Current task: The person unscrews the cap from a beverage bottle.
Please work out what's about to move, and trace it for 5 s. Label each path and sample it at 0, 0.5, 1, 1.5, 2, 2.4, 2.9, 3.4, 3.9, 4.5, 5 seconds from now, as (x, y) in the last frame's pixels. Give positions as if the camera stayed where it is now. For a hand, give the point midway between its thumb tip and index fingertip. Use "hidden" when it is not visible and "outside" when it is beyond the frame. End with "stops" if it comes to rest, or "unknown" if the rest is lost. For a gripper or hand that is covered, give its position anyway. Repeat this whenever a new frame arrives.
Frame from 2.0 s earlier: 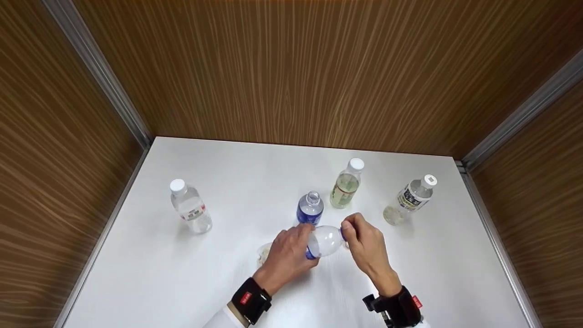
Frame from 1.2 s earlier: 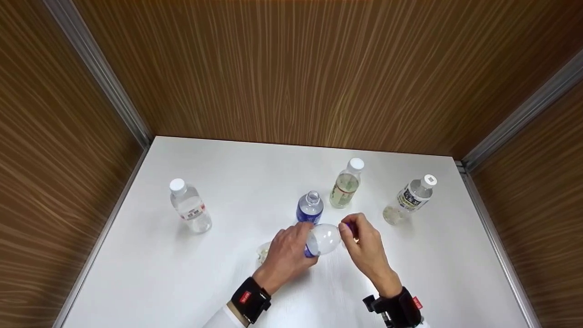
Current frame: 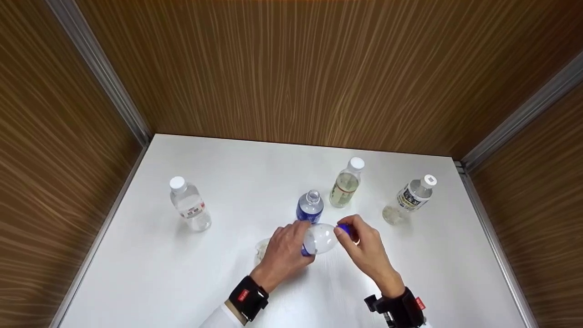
clear bottle with blue label and blue neck ring: (300, 242) (299, 244) (300, 244) (300, 245) (298, 244) (298, 244) (297, 243) (294, 244) (282, 235) (270, 213) (273, 202)
blue bottle cap: (344, 230) (343, 231) (344, 230) (347, 230) (342, 231) (344, 231) (343, 230) (348, 228) (336, 246) stops
left hand: (316, 238) (317, 241) (317, 240) (317, 240) (316, 240) (315, 240) (314, 239) (311, 239) (297, 228) (276, 203) (279, 196)
right hand: (342, 226) (340, 225) (345, 225) (344, 227) (343, 228) (342, 226) (343, 228) (348, 226) (340, 243) (339, 243) (351, 231)

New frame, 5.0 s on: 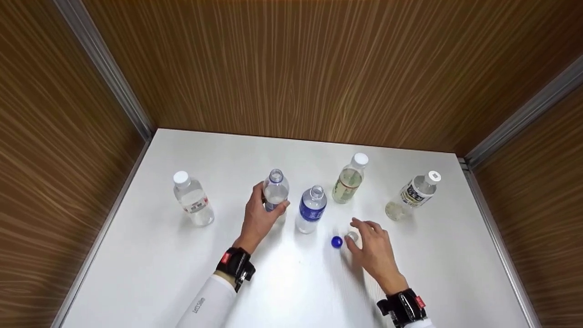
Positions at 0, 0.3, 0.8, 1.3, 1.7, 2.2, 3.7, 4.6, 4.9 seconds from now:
clear bottle with red and white label: (194, 200) (194, 200) (194, 200) (194, 200) (194, 200) (192, 198) (278, 235) (306, 236) (309, 236)
white bottle cap: (180, 178) (180, 178) (180, 178) (180, 178) (180, 178) (181, 177) (295, 220) (334, 224) (338, 223)
left hand: (283, 191) (283, 194) (262, 200) (211, 195) (189, 187) (198, 187) (288, 231) (315, 236) (318, 236)
right hand: (354, 227) (358, 225) (364, 222) (368, 218) (367, 219) (369, 221) (363, 219) (350, 215) (346, 216)

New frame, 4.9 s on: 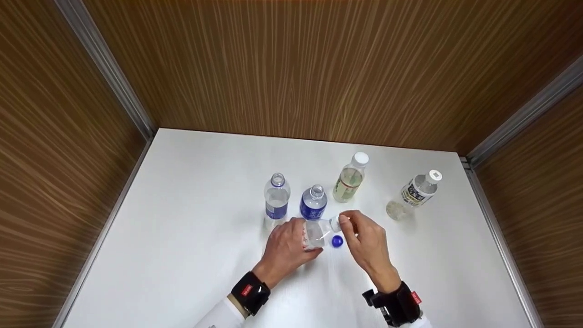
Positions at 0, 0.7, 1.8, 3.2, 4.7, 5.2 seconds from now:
white bottle cap: (338, 222) (344, 229) (345, 230) (345, 232) (347, 228) (349, 228)
left hand: (318, 235) (324, 242) (327, 247) (326, 242) (326, 238) (327, 238)

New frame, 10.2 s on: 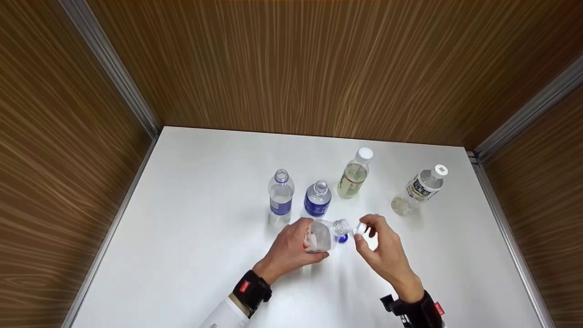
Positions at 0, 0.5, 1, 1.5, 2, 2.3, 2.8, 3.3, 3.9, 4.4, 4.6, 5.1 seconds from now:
clear bottle with red and white label: (312, 238) (306, 233) (305, 232) (305, 235) (291, 233) (265, 228) (238, 209) (238, 193) (241, 195) stops
white bottle cap: (361, 229) (338, 244) (329, 240) stops
left hand: (326, 238) (316, 232) (315, 233) (315, 236) (303, 232) (278, 225) (248, 204) (244, 187) (248, 190) (248, 190) (244, 191) (239, 197)
right hand: (363, 226) (342, 239) (333, 237) (332, 236) (339, 232) (354, 229) (364, 232) (365, 226) (364, 226) (364, 226) (366, 222) (372, 195)

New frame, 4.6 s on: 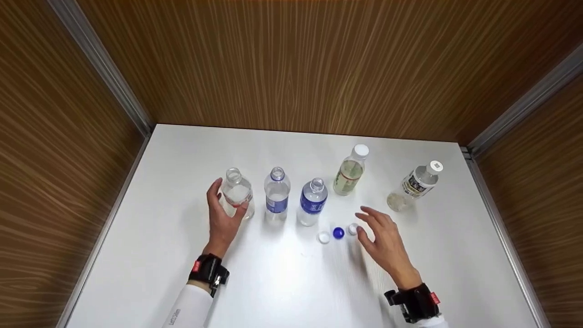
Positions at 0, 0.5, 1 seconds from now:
left hand: (240, 189) (235, 195) (239, 202)
right hand: (363, 219) (368, 192) (365, 162)

